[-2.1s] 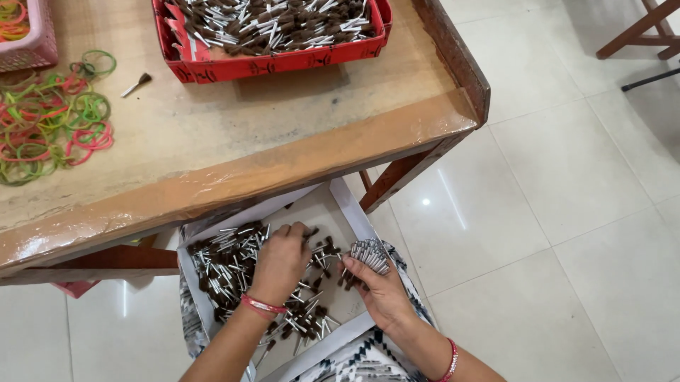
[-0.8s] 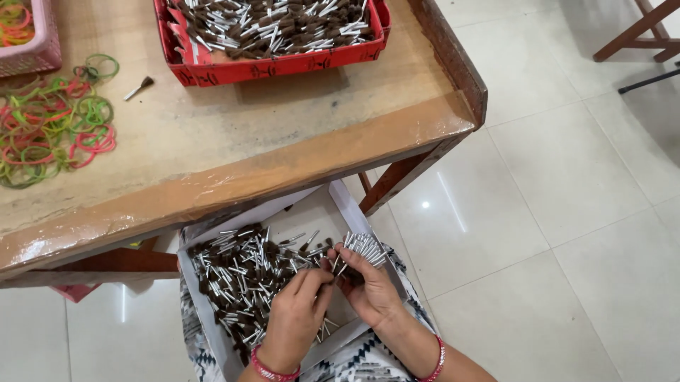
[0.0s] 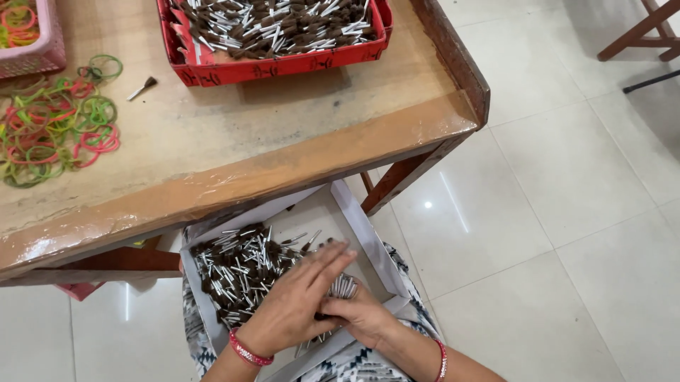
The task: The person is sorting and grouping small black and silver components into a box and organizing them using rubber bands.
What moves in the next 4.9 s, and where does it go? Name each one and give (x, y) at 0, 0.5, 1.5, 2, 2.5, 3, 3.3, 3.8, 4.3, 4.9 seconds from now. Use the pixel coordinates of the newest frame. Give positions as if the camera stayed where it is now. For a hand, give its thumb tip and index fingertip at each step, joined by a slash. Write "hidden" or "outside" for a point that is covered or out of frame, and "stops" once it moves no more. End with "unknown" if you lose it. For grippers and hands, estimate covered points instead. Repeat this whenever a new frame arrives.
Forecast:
bundle of small black and silver brushes: (339, 290) (344, 308) (361, 264) (381, 260) (349, 265) (347, 266) (355, 260) (335, 294) (346, 281) (352, 269)
left hand: (341, 321)/(347, 253) (338, 332)/(350, 287) (332, 271)/(334, 253) (315, 267)/(325, 258) (320, 285)/(317, 264) (330, 305)/(319, 282) (308, 287)/(300, 275) (336, 324)/(338, 254) (277, 247)/(279, 236) (282, 247)/(289, 231)
right hand: (322, 302)/(315, 282) (326, 320)/(317, 298) (351, 262)/(350, 252) (370, 257)/(369, 245) (339, 268)/(339, 259) (339, 267)/(330, 263) (348, 258)/(343, 252) (318, 306)/(312, 283) (330, 288)/(326, 283) (340, 269)/(338, 264)

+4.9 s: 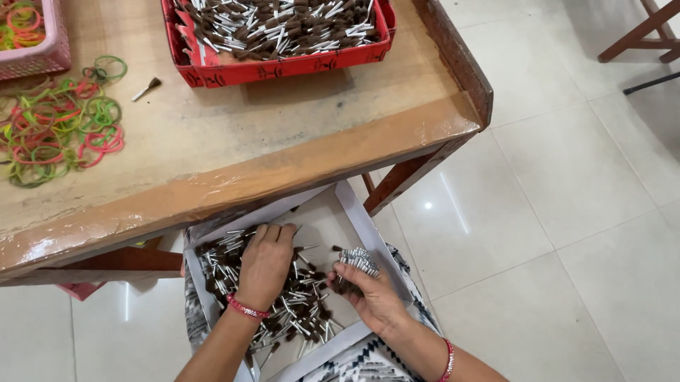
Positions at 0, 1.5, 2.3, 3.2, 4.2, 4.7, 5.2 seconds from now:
bundle of small black and silver brushes: (355, 267) (355, 270) (387, 259) (367, 255) (353, 271) (365, 259) (357, 260)
left hand: (286, 245)/(292, 229) (343, 304)/(352, 245) (327, 255)/(328, 236) (327, 270)/(329, 254) (343, 302)/(341, 250) (293, 287)/(300, 271) (307, 267)/(305, 250)
right hand: (343, 267)/(341, 262) (343, 281)/(336, 269) (371, 264)/(371, 249) (358, 256)/(353, 254) (340, 281)/(336, 271) (353, 264)/(350, 257) (344, 264)/(345, 255)

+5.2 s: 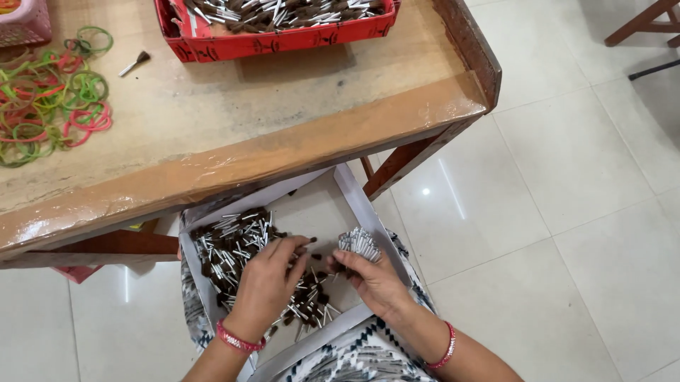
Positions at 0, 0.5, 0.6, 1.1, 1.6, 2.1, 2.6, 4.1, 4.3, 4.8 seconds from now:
bundle of small black and silver brushes: (356, 250) (351, 255) (347, 256) (361, 249) (350, 257) (345, 273) (340, 300) (336, 283) (338, 282) (342, 263)
left hand: (305, 257)/(304, 240) (314, 260)/(317, 242) (326, 282)/(335, 262) (305, 263)/(314, 241) (334, 290)/(325, 250) (338, 302)/(358, 249) (339, 324)/(347, 283) (334, 314)/(326, 250) (338, 326)/(334, 267) (319, 289)/(318, 275)
right hand: (343, 254)/(343, 245) (343, 253)/(336, 251) (343, 255)/(336, 253) (350, 252)/(346, 247) (338, 263)/(335, 255) (328, 280)/(323, 257) (329, 302)/(320, 273) (323, 295)/(316, 270) (327, 290)/(319, 275) (335, 260)/(326, 255)

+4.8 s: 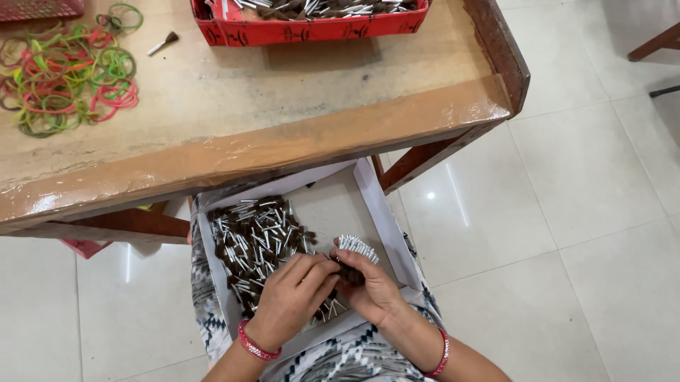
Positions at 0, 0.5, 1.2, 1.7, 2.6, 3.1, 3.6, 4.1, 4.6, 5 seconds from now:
bundle of small black and silver brushes: (354, 258) (354, 259) (350, 257) (346, 260) (345, 270) (345, 271) (350, 262) (347, 266) (351, 267) (352, 272)
left hand: (333, 281)/(333, 268) (331, 281)/(334, 263) (324, 284)/(331, 264) (315, 265)/(311, 257) (306, 244)/(287, 235) (311, 272)/(310, 258) (313, 278)/(312, 266) (336, 277)/(330, 236) (345, 307)/(343, 244) (346, 309)/(343, 257)
right hand: (347, 255)/(339, 249) (345, 256)/(340, 253) (342, 255)/(336, 255) (335, 265)/(326, 263) (335, 277)/(331, 270) (338, 267)/(329, 269) (340, 268)/(336, 265) (335, 278)/(332, 258) (339, 275)/(333, 268) (337, 284)/(333, 272)

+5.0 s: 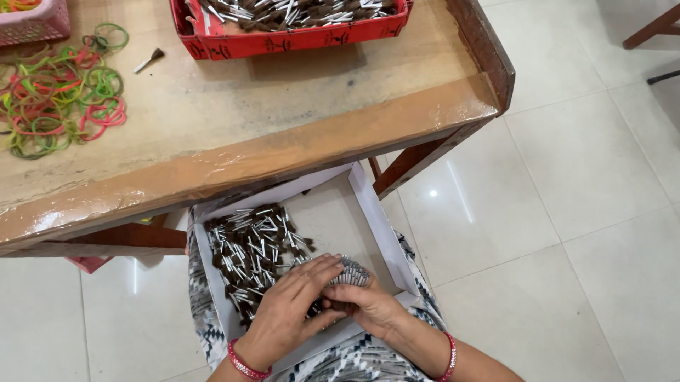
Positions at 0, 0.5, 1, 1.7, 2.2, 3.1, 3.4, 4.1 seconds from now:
bundle of small black and silver brushes: (346, 277) (358, 263) (351, 265) (349, 295) (346, 275) (354, 259) (354, 259) (349, 270)
left hand: (341, 314)/(335, 263) (300, 259)/(311, 240) (332, 300)/(335, 283) (352, 334)/(357, 278) (275, 249)/(283, 236) (310, 287)/(314, 274) (326, 291)/(330, 277) (339, 301)/(339, 247)
right hand: (333, 290)/(329, 278) (349, 268)/(343, 264) (346, 272)/(337, 269) (330, 310)/(320, 290) (336, 281)/(327, 270) (343, 262)/(334, 259) (344, 264)/(335, 261) (335, 279)/(329, 267)

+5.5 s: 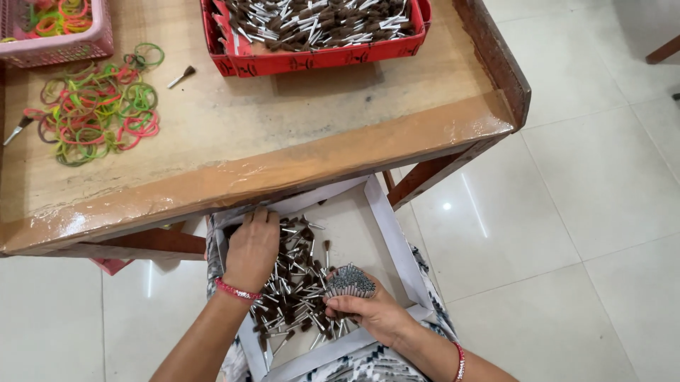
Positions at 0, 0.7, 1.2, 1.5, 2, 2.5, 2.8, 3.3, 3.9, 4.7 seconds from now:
bundle of small black and silver brushes: (348, 286) (350, 270) (353, 275) (352, 270) (349, 274) (351, 287) (356, 301) (343, 282) (351, 273) (358, 303)
left hand: (267, 232)/(270, 222) (336, 303)/(339, 272) (332, 274)/(333, 251) (310, 262)/(307, 247) (351, 310)/(333, 234) (347, 320)/(361, 257) (350, 328)/(362, 288) (271, 248)/(257, 243) (335, 297)/(326, 263) (356, 339)/(368, 286)
right hand: (337, 299)/(332, 279) (345, 277)/(338, 273) (338, 294)/(336, 261) (341, 282)/(334, 272) (340, 288)/(333, 270) (334, 303)/(327, 280) (336, 315)/(327, 280) (332, 296)/(330, 277) (339, 281)/(337, 261) (333, 316)/(322, 291)

